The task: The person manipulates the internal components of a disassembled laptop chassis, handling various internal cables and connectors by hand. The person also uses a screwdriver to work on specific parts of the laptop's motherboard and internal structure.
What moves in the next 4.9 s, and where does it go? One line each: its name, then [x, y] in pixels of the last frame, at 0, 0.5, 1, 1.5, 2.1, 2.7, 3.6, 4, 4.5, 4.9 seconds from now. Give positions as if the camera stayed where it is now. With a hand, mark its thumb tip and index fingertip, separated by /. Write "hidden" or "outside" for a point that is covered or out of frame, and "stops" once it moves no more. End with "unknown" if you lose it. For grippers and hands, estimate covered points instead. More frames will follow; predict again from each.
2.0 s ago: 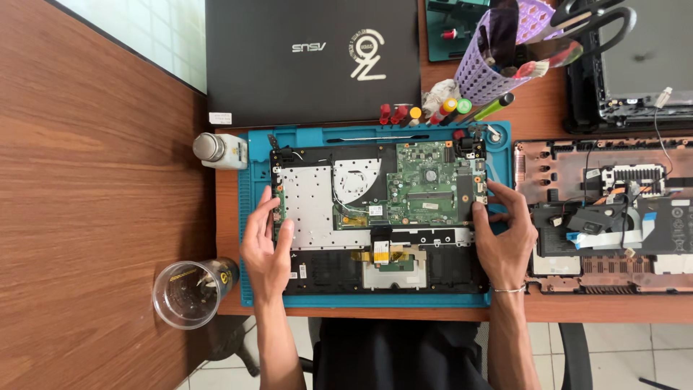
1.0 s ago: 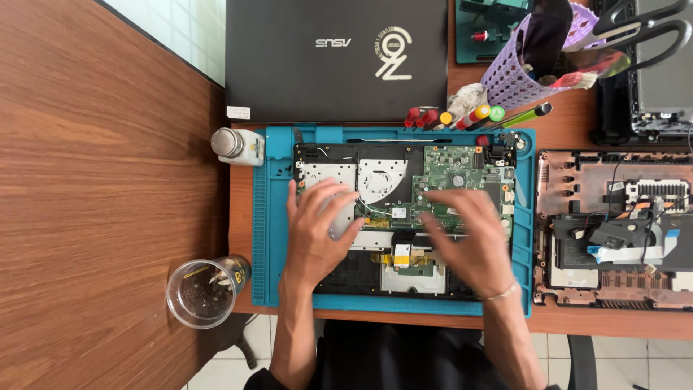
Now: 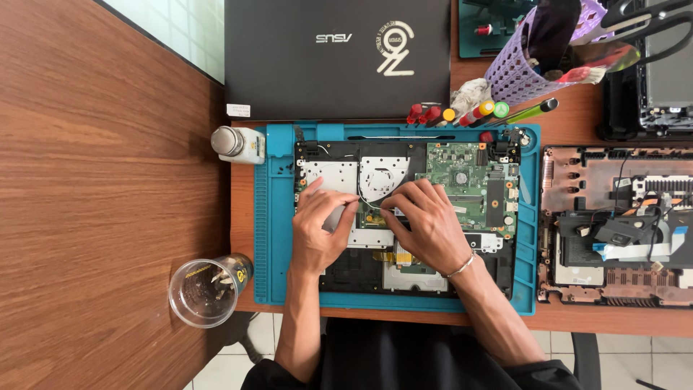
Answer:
thin white and black antenna wires: [368, 204] [368, 205] [365, 202] [365, 203] [363, 204] [360, 205] [360, 204] [362, 201] [357, 197] [354, 197]
left hand: [356, 203]/[355, 200] [357, 208]/[357, 205] [358, 212]/[359, 206] [363, 207]/[361, 195] [356, 201]/[359, 190] [357, 199]/[357, 186] [356, 189]/[356, 178] [356, 176]/[354, 167] [355, 174]/[352, 166] [353, 171]/[351, 163]
right hand: [384, 214]/[388, 207] [380, 215]/[385, 209] [375, 212]/[374, 203] [374, 213]/[375, 206] [373, 218]/[375, 210] [372, 221]/[374, 213] [373, 221]/[376, 213] stops

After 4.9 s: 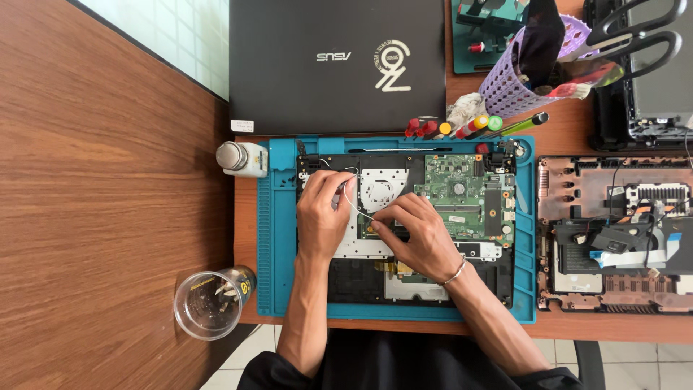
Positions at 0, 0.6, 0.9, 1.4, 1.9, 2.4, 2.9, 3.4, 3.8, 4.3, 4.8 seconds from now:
thin white and black antenna wires: [353, 207] [345, 201] [341, 193] [337, 193] [321, 198] [312, 201] [310, 205] [314, 213] [318, 216] stops
left hand: [352, 182]/[350, 175] [351, 179]/[350, 173] [349, 175]/[347, 171] [340, 195]/[337, 190] [336, 200]/[332, 197] [336, 202]/[330, 202] [328, 215]/[329, 204] [312, 220]/[320, 210] stops
right hand: [375, 226]/[379, 221] [377, 226]/[381, 221] [377, 226]/[381, 222] [376, 225]/[379, 217] [357, 197]/[356, 179] [341, 182]/[345, 178] [341, 182]/[344, 178] [340, 182]/[344, 179] [340, 181]/[343, 177] [336, 180]/[339, 174] [336, 174]/[340, 170]

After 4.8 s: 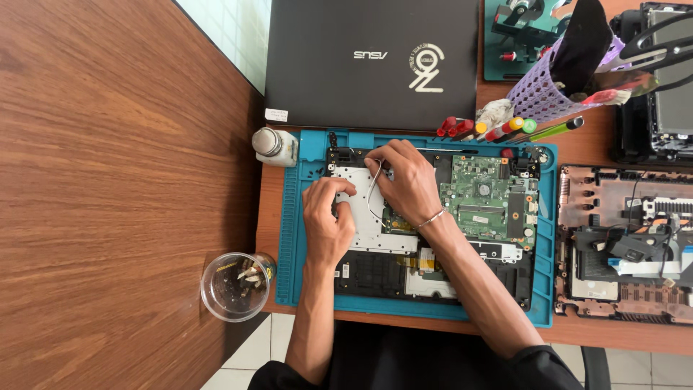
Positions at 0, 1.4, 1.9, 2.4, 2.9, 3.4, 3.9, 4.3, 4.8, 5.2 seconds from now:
thin white and black antenna wires: [371, 192] [382, 193] [400, 189] [380, 199] [365, 205] [368, 181] stops
left hand: [339, 202]/[350, 195] [337, 197]/[346, 192] [336, 193]/[342, 190] [333, 194]/[339, 189] [333, 196]/[339, 190] [360, 201]/[359, 190] [371, 206]/[379, 184] [370, 207]/[382, 180] [372, 206]/[380, 193] [389, 216]/[392, 206]
right hand: [369, 163]/[373, 159] [378, 167]/[380, 164] [374, 189]/[375, 182] [375, 212]/[372, 204] [374, 222]/[370, 211] [416, 213]/[413, 200] [433, 228]/[428, 215] [465, 236]/[464, 222] [531, 241]/[532, 227] [531, 261]/[534, 237]

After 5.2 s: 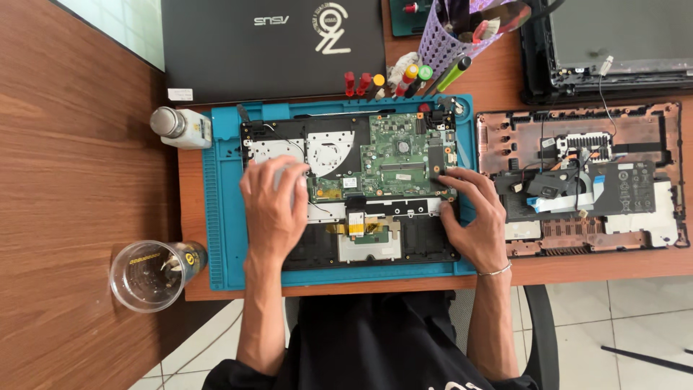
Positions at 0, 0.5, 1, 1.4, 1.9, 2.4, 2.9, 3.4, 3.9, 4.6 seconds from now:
left hand: [303, 179]/[305, 169] [353, 210]/[352, 203] [350, 218]/[350, 213] [320, 201]/[318, 181] [320, 199]/[319, 179] [327, 199]/[321, 178] [323, 198]/[318, 178] [320, 197]/[319, 184] stops
right hand: [445, 204]/[443, 179] [438, 211]/[438, 187] [443, 199]/[446, 183] [443, 196]/[457, 166] [451, 194]/[463, 163] [452, 196]/[466, 159] [450, 194]/[465, 162] [454, 197]/[468, 162] [462, 204]/[471, 162] [458, 205]/[468, 165]

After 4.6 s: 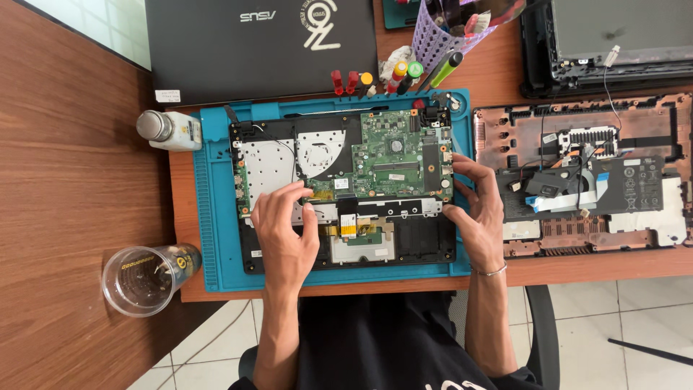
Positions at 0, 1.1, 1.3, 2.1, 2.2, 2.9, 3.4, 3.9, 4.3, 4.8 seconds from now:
left hand: [308, 207]/[307, 194] [370, 151]/[373, 132] [382, 139]/[386, 116] [381, 129]/[386, 116] [381, 129]/[386, 116] [383, 129]/[386, 115] [382, 129]/[386, 115] [381, 129]/[386, 116] [386, 130]/[394, 109] [395, 137]/[416, 108]
right hand: [447, 210]/[457, 168] [423, 123]/[420, 101] [421, 123]/[417, 102] [415, 129]/[414, 108] [415, 128]/[414, 110] [414, 127]/[413, 110] [415, 129]/[414, 108] [425, 128]/[433, 111] [425, 131]/[431, 116] [426, 132]/[433, 118]

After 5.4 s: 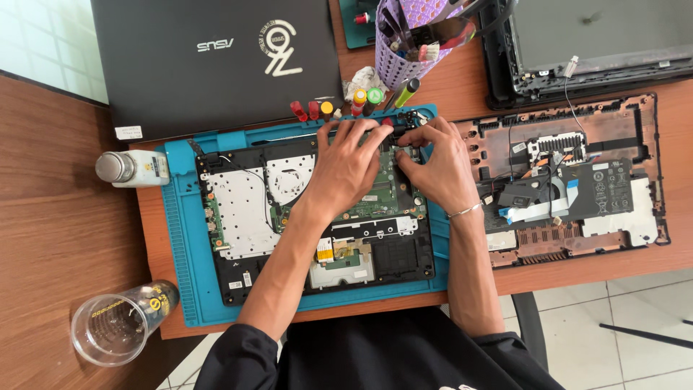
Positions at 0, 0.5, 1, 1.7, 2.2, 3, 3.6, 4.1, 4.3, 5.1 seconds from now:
right hand: [399, 155]/[404, 144] [399, 155]/[402, 143] [398, 155]/[401, 145] [398, 155]/[399, 142] [397, 155]/[398, 143] [397, 155]/[400, 143] [398, 155]/[404, 137] [404, 121]/[410, 98] [395, 114]/[401, 99] [391, 116]/[395, 101]

